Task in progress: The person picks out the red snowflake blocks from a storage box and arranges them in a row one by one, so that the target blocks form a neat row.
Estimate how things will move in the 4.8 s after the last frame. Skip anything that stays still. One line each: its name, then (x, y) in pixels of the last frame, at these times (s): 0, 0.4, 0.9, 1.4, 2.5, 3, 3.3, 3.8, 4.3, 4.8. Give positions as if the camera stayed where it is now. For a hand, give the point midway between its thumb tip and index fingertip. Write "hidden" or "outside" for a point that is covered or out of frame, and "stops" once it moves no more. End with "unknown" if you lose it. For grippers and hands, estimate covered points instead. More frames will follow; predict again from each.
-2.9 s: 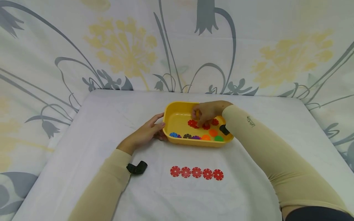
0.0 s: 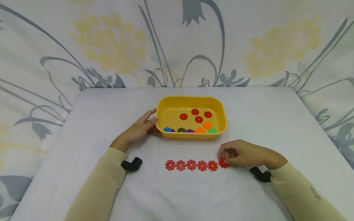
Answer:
red snowflake block: (184, 117) (184, 117) (184, 117) (184, 117) (183, 117) (183, 117) (183, 120) (184, 118) (190, 103) (219, 113)
right hand: (223, 160) (224, 162) (223, 162) (222, 147) (184, 115) (184, 119) (184, 121) (184, 120) (191, 105) (218, 114)

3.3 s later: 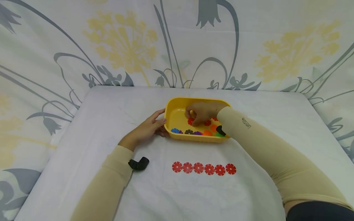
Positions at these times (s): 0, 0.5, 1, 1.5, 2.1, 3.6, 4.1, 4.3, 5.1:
red snowflake block: (191, 122) (193, 120) (200, 105) (230, 117) (240, 145) (242, 169) stops
right hand: (192, 123) (192, 122) (200, 107) (229, 118) (239, 144) (240, 162) (227, 127) (217, 120) (208, 123)

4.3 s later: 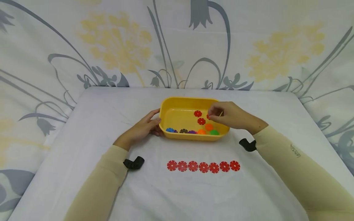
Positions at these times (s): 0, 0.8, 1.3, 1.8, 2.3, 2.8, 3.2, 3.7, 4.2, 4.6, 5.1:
red snowflake block: (201, 122) (201, 121) (201, 123) (201, 123) (201, 123) (199, 116) (214, 110) (237, 139) (247, 161) (246, 165) (245, 164)
right hand: (211, 119) (202, 122) (202, 124) (202, 124) (202, 124) (201, 118) (216, 112) (238, 137) (247, 158) (245, 162) (244, 162)

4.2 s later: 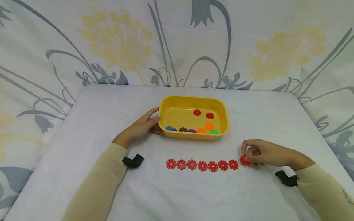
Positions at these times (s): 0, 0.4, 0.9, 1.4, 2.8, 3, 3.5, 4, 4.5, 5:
red snowflake block: (210, 115) (210, 115) (210, 115) (210, 115) (205, 118) (204, 117) (204, 121) (203, 122) (202, 121) (221, 110)
right hand: (245, 157) (243, 161) (243, 161) (235, 132) (204, 115) (203, 118) (203, 121) (202, 123) (201, 121) (222, 110)

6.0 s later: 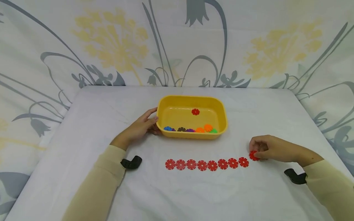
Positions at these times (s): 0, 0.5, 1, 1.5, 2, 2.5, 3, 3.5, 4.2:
red snowflake block: (195, 112) (195, 112) (195, 112) (195, 112) (195, 112) (195, 111) (198, 114) (198, 119) (200, 113)
right hand: (253, 154) (250, 157) (249, 158) (239, 132) (202, 113) (195, 113) (196, 117) (197, 120) (200, 115)

